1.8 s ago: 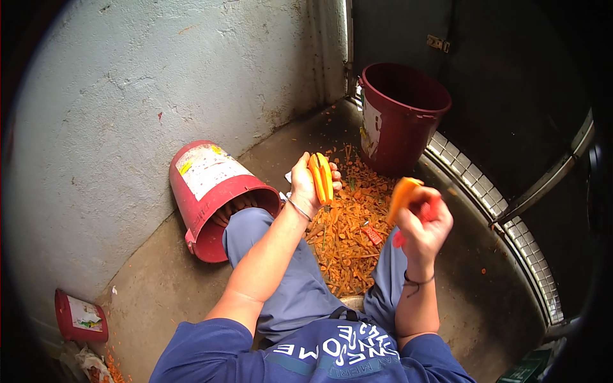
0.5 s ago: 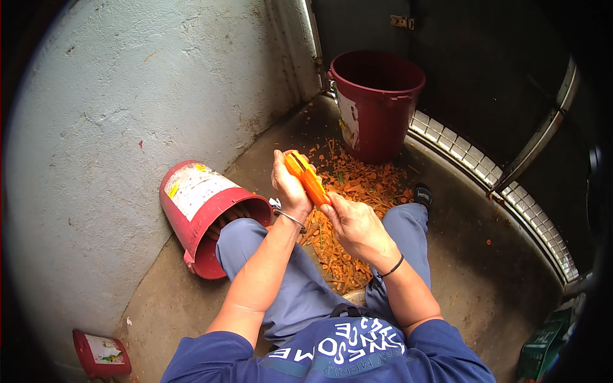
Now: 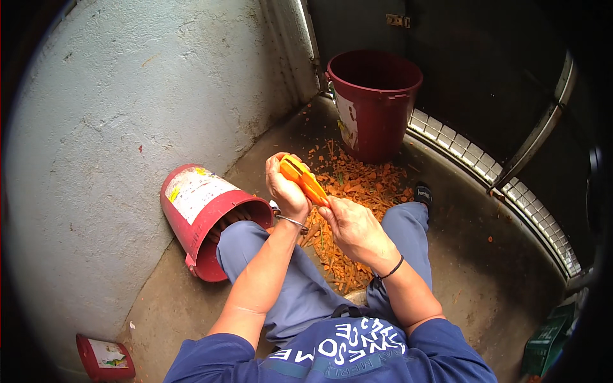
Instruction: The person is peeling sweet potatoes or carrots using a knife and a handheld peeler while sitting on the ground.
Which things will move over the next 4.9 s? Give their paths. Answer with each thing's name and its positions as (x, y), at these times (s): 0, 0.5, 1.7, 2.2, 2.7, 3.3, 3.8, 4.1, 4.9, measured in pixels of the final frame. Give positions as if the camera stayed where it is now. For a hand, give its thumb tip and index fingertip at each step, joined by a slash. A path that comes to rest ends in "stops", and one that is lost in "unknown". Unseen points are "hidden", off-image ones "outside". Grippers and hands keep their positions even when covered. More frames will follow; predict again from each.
peeled, grooved carrot: (304, 180) (307, 184) (311, 185) (290, 178) (304, 183) (306, 183) (307, 184) (314, 187) (316, 189)
left hand: (270, 160)/(287, 156) (278, 165)/(292, 161) (283, 161)/(299, 160) (259, 155)/(274, 155) (277, 153)/(292, 154) (279, 154)/(296, 155) (281, 155)/(299, 155) (293, 154)/(310, 160) (293, 158)/(310, 161)
right hand: (324, 211)/(331, 209) (326, 213)/(338, 215) (330, 212)/(340, 217) (331, 219)/(344, 222) (330, 204)/(331, 202) (330, 206)/(333, 204) (331, 204)/(335, 204) stops

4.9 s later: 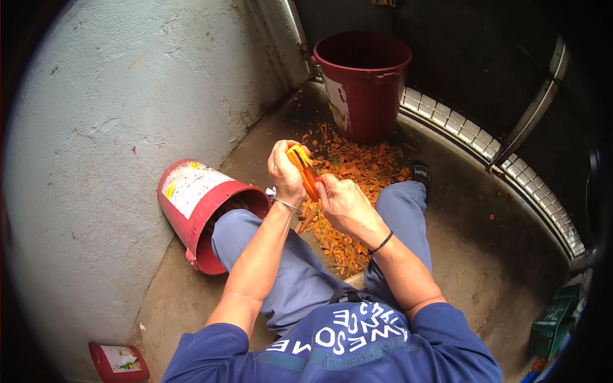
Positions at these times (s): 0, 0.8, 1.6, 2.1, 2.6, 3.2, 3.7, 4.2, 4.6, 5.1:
peeled, grooved carrot: (305, 172) (305, 175) (308, 180) (310, 183) (313, 184) (314, 184) stops
red-handled knife: (317, 178) (319, 180) (319, 184) (321, 187) (324, 188) (324, 186) (326, 187) stops
left hand: (279, 143)/(297, 145) (282, 146)/(298, 148) (286, 136)/(304, 153) (290, 139)/(305, 156) (295, 140)/(310, 156) stops
right hand: (319, 183)/(327, 190) (320, 186)/(328, 193) (321, 190)/(329, 195) (323, 194)/(330, 199) (328, 196)/(334, 200) (325, 193)/(331, 199) (327, 192)/(335, 200) stops

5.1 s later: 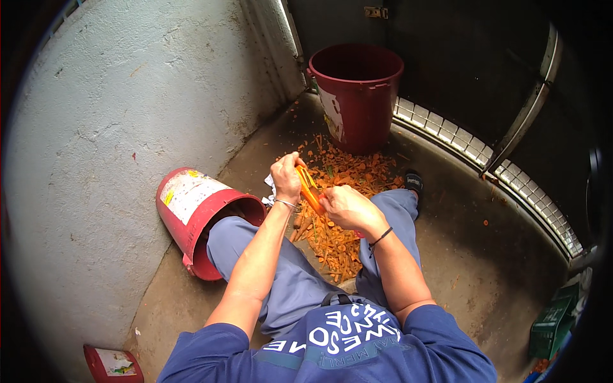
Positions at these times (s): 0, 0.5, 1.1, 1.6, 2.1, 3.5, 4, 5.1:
peeled, grooved carrot: (309, 188) (264, 170) (280, 176) (296, 168) (298, 169) (314, 179) stops
red-handled knife: (321, 194) (340, 200) (317, 179) (320, 176) (344, 157) (348, 170) (348, 171) (360, 173)
left hand: (292, 152)/(301, 164) (227, 146)/(242, 148) (251, 149)/(267, 152) (273, 153)/(299, 154) (284, 153)/(306, 155) (301, 157)/(323, 166) (298, 156)/(317, 163) (303, 157)/(322, 165)
right hand: (322, 200)/(331, 207) (341, 203)/(347, 204) (298, 194)/(302, 183) (307, 180)/(305, 175) (339, 169)/(345, 160) (344, 174)/(351, 171) (346, 175)/(357, 171) (360, 177)/(368, 171)

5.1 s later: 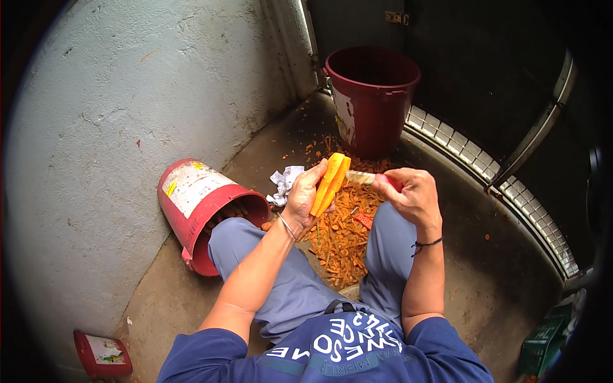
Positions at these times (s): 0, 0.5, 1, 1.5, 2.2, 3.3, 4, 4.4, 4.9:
red-handled knife: (378, 180) (368, 189) (386, 173) (382, 174) (383, 173) (451, 150) (371, 160) (348, 198) (354, 189)
left hand: (321, 159)/(340, 169) (320, 157)/(338, 169) (324, 160)/(341, 171) (326, 162)/(344, 168) (319, 160)/(341, 170) (317, 161)/(337, 168) (316, 160)/(332, 155) stops
right hand: (378, 184)/(386, 179) (367, 193)/(376, 184) (382, 178)/(392, 176) (379, 178)/(389, 176) (379, 177)/(386, 179) (445, 162)/(446, 139) (371, 163)/(373, 164) (348, 204)/(359, 196) (355, 195)/(364, 191)

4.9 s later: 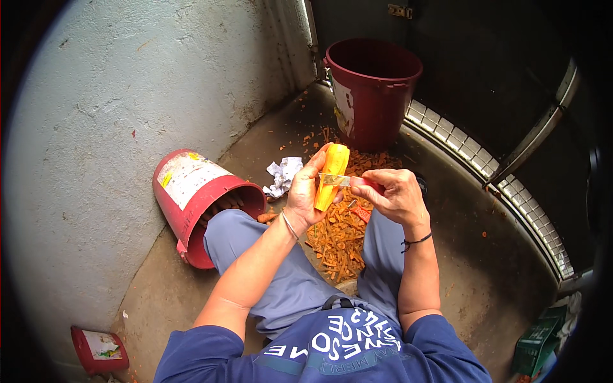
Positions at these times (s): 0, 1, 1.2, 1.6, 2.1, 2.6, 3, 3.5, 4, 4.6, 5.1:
peeled, grooved carrot: (331, 176) (335, 181) (336, 181) (338, 181) (341, 189) (335, 183) (334, 189) (322, 149) (315, 157) (330, 166) (304, 155)
red-handled knife: (354, 182) (359, 176) (361, 175) (401, 140) (407, 136) (379, 161) (390, 162) (362, 161) (393, 149) (350, 160) (364, 166)
left hand: (317, 153)/(331, 145) (323, 158)/(338, 148) (323, 159)/(339, 148) (328, 158)/(344, 151) (333, 164)/(352, 164) (328, 163)/(349, 166) (335, 165)/(352, 171) (303, 146)/(322, 143) (298, 145)/(324, 144) (318, 149)/(338, 143) (287, 141)/(310, 143)
right hand: (355, 188)/(365, 184) (359, 185)/(370, 177) (361, 184)/(371, 177) (402, 144)/(404, 152) (396, 144)/(409, 143) (378, 158)/(376, 173) (365, 190)/(368, 149) (328, 174)/(341, 162) (390, 152)/(385, 159) (359, 175)/(361, 158) (362, 173)/(370, 166)

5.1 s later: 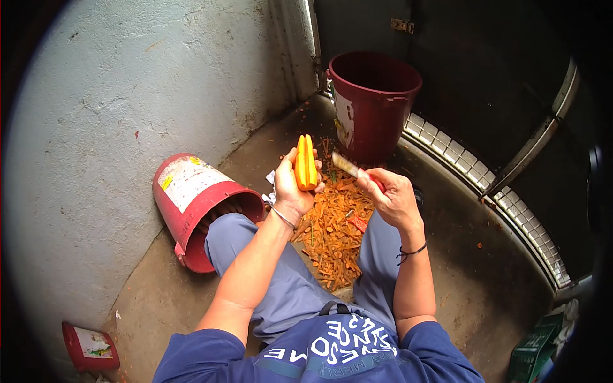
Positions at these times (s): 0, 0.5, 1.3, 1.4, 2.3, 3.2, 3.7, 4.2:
peeled, grooved carrot: (306, 163) (314, 166) (316, 166) (316, 166) (323, 170) (335, 181) stops
red-handled knife: (363, 175) (348, 197) (349, 200) (349, 200) (355, 197) (374, 182) (381, 178) (392, 152)
left hand: (290, 149)/(311, 152) (299, 151)/(320, 152) (303, 151)/(322, 154) (303, 150)/(322, 155) (308, 151)/(326, 151) (324, 162)/(339, 169) (327, 165)/(343, 174) (324, 164)/(342, 175)
right hand: (361, 182)/(368, 175) (346, 205)/(361, 198) (348, 207)/(361, 198) (348, 207)/(361, 198) (354, 203)/(366, 194) (371, 189)/(382, 182) (377, 184)/(390, 179) (391, 152)/(402, 164)

